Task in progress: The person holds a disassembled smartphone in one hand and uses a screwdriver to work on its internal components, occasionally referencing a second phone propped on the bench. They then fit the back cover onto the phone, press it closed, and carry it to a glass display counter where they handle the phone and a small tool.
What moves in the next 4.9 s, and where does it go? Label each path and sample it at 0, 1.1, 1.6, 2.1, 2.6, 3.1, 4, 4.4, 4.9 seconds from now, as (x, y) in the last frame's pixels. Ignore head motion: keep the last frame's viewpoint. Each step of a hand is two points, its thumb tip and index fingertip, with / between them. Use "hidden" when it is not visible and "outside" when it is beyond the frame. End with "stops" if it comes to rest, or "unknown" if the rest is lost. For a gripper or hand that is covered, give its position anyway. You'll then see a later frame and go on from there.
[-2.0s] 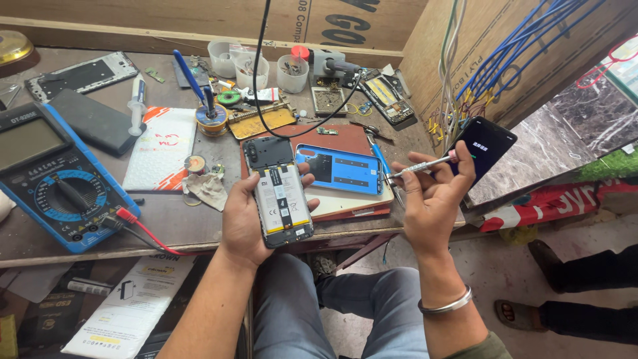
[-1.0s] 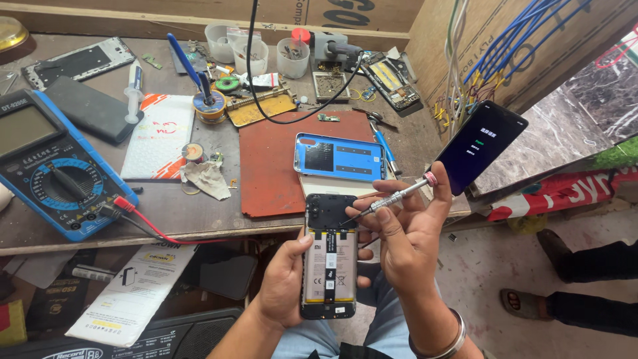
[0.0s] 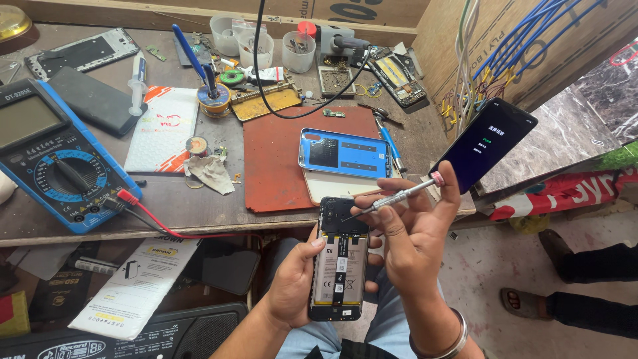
smartphone with removable back: (340, 259) (347, 266) (347, 265) (348, 266) (348, 273) (351, 284) (316, 244) (318, 245) (322, 248)
silver screwdriver with pink cap: (399, 196) (398, 185) (398, 184) (396, 188) (377, 204) (374, 217) (431, 158) (423, 160) (423, 159)
left hand: (320, 237)/(356, 224) (334, 245)/(362, 220) (334, 245)/(362, 222) (333, 247)/(361, 222) (336, 249)/(361, 231) (340, 258)/(368, 245) (290, 230)/(335, 210) (293, 229)/(335, 209) (298, 232)/(338, 211)
right hand: (384, 206)/(441, 163) (386, 194)/(438, 151) (386, 194)/(439, 152) (383, 199)/(440, 159) (366, 203)/(388, 191) (380, 205)/(394, 197) (420, 164)/(474, 138) (417, 165)/(463, 135) (415, 165)/(460, 135)

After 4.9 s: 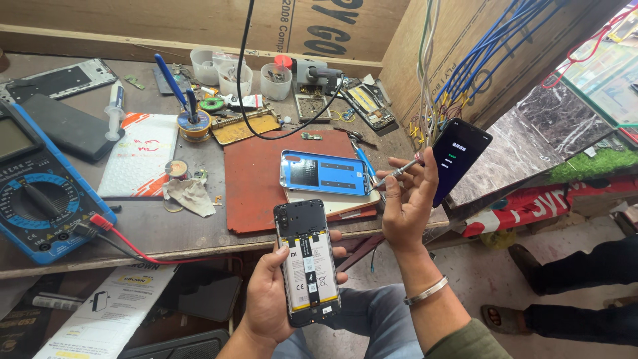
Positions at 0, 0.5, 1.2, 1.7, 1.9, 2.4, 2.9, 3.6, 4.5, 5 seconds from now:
silver screwdriver with pink cap: (398, 173) (398, 168) (377, 187) (372, 189) (370, 190) (360, 201) (355, 189) (362, 205) (364, 180) (362, 181)
right hand: (390, 179)/(428, 149) (381, 178)/(438, 147) (358, 201)/(421, 160) (354, 203)/(413, 162) (354, 204)/(412, 163) (347, 213)/(394, 173) (341, 202)/(338, 193) (342, 208)/(346, 197) (347, 199)/(411, 151) (344, 198)/(398, 153)

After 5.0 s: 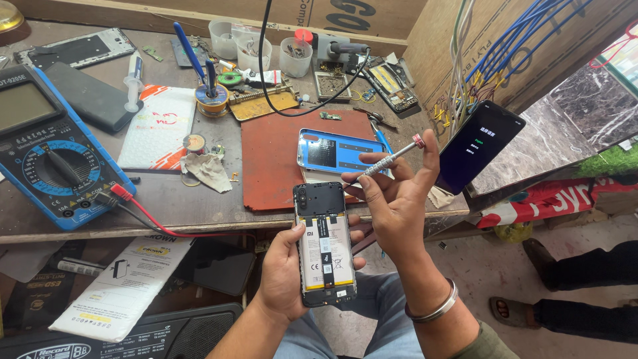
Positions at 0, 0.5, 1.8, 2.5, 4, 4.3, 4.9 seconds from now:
smartphone with removable back: (325, 244) (325, 245) (325, 245) (326, 244) (329, 248) (332, 251) (340, 258)
silver screwdriver with pink cap: (384, 163) (385, 162) (381, 166) (377, 169) (371, 177) (380, 182) (399, 175)
left hand: (299, 224)/(345, 213) (299, 225)/(344, 213) (300, 223)/(345, 213) (299, 224)/(341, 211) (306, 225)/(336, 204) (311, 228)/(338, 207) (321, 235)/(350, 213)
right hand: (364, 179)/(425, 134) (365, 177)/(428, 133) (363, 183)/(424, 140) (359, 185)/(415, 144) (381, 172)/(397, 156) (392, 167)/(411, 160) (391, 186)/(441, 144)

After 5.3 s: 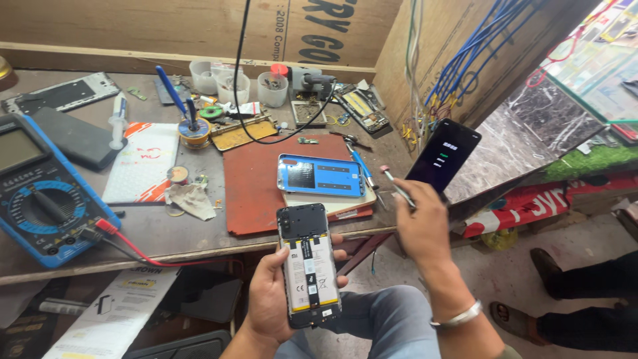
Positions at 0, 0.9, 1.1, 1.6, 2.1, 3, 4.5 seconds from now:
smartphone with removable back: (309, 265) (300, 261) (298, 259) (296, 256) (299, 248) (324, 257) (336, 266)
silver screwdriver with pink cap: (399, 188) hidden hidden hidden (379, 174) stops
blue phone back cover: (320, 176) (324, 170) (324, 177) (386, 176) (408, 264) (335, 255) (347, 259)
left hand: (282, 249)/(320, 225) (269, 244)/(311, 222) (265, 242)/(310, 221) (259, 243)/(303, 214) (271, 244)/(309, 211) (315, 263)/(313, 224) (319, 255)/(303, 228)
right hand: (400, 197)/(398, 180) (353, 182)/(343, 154) (358, 178)/(348, 169) (392, 209)/(399, 187) (445, 276)/(399, 246) (328, 309)/(335, 246) (353, 307)/(356, 250)

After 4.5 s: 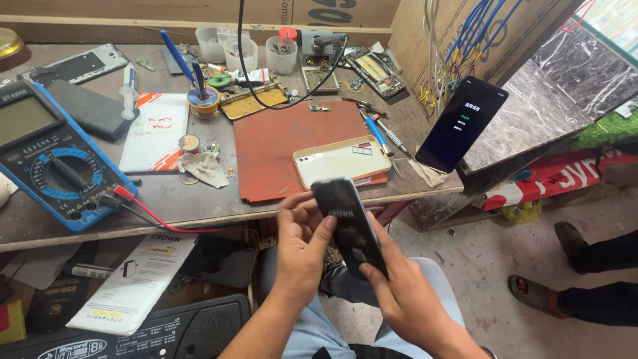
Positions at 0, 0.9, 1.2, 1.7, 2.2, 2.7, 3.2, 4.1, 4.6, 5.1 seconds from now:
smartphone with removable back: (349, 229) (351, 256) (352, 261) (356, 262) (355, 261) (353, 262) (363, 255) (362, 260) (362, 264) (360, 257)
left hand: (331, 219)/(315, 192) (341, 235)/(352, 220) (345, 241)/(354, 226) (348, 235)/(357, 218) (323, 226)/(351, 216) (324, 228)/(351, 224) (336, 226)/(361, 219) (343, 234)/(365, 231) (347, 236)/(366, 235) (332, 233)/(354, 230)
right hand: (366, 270)/(369, 213) (380, 232)/(369, 213) (381, 236)/(374, 222) (383, 236)/(375, 220) (389, 230)/(375, 225) (388, 237)/(375, 231) (405, 227)/(392, 216) (372, 235)/(354, 221) (369, 233)/(360, 226) (426, 203)/(371, 202)

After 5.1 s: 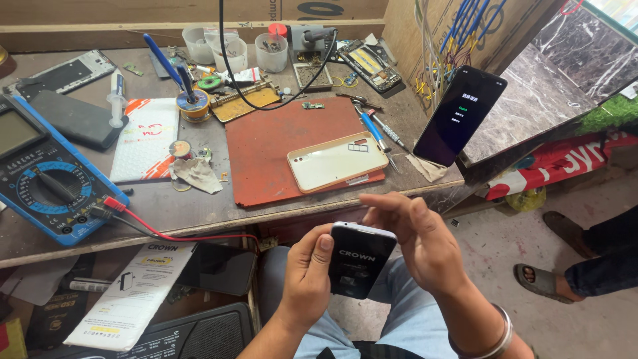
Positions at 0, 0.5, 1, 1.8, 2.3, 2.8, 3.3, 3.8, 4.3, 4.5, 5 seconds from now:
smartphone with removable back: (358, 260) (340, 241) (329, 241) (310, 233) (309, 232) (382, 270) (367, 273) (355, 261) (341, 269) (334, 267) (326, 260)
blue phone back cover: (363, 228) (352, 227) (340, 225) (323, 219) (320, 216) (385, 226) (373, 237) (347, 218) (343, 236) (339, 238) (334, 241)
left hand: (328, 237)/(351, 233) (274, 228)/(322, 203) (324, 230)/(313, 209) (301, 223)/(290, 208) (298, 222)/(286, 207) (383, 271)/(385, 251) (371, 259)/(375, 252) (350, 247)/(349, 233) (335, 239)/(334, 229) (329, 239)/(328, 230) (309, 230)/(308, 220)
right hand: (423, 203)/(367, 204) (366, 278)/(361, 262) (373, 256)/(357, 234) (366, 259)/(361, 244) (347, 280)/(346, 261) (410, 237)/(397, 229) (403, 249)/(388, 238) (388, 253)/(371, 235) (360, 263)/(352, 249) (355, 262)/(349, 246) (372, 277)/(367, 262)

